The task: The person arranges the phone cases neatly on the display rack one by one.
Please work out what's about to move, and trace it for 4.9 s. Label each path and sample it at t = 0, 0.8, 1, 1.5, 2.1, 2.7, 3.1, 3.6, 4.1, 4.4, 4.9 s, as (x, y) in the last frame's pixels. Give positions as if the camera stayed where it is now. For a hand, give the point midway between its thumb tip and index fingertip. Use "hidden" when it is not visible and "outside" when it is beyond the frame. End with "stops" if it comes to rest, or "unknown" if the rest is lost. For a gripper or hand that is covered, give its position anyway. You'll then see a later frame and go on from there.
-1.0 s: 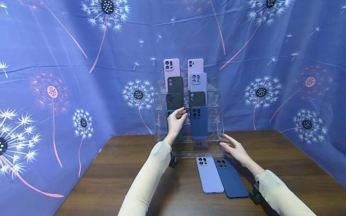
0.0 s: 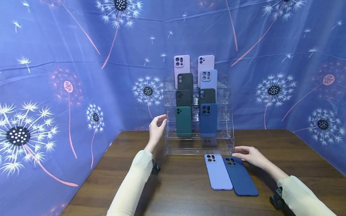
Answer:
dark blue phone case: (240, 176) (240, 176) (240, 177) (240, 178) (241, 175) (238, 156) (230, 142) (210, 133) (194, 130) (188, 132) (185, 137)
left hand: (169, 118) (168, 133) (169, 134) stops
right hand: (239, 152) (239, 164) (240, 165) (245, 166) (247, 157) (250, 137) (245, 125) (224, 118) (206, 117) (198, 119) (196, 122)

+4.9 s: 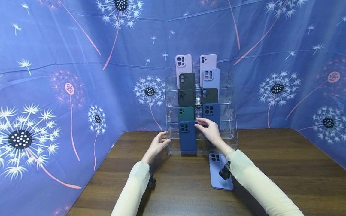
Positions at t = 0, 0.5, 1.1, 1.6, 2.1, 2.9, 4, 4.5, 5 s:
lavender-blue phone case: (220, 172) (220, 172) (220, 172) (220, 172) (221, 171) (220, 177) (219, 178) (220, 179) (221, 171)
right hand: (199, 122) (208, 127) (219, 144) (225, 158) (225, 166) (225, 163) (228, 168) (229, 165) (230, 152)

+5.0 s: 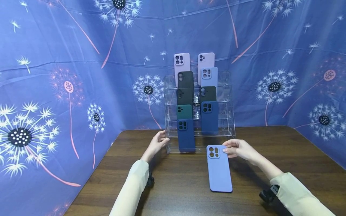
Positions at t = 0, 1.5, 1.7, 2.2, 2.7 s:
lavender-blue phone case: (219, 168) (214, 130) (213, 132) stops
right hand: (228, 150) (226, 116) (225, 119) (225, 120) (232, 122)

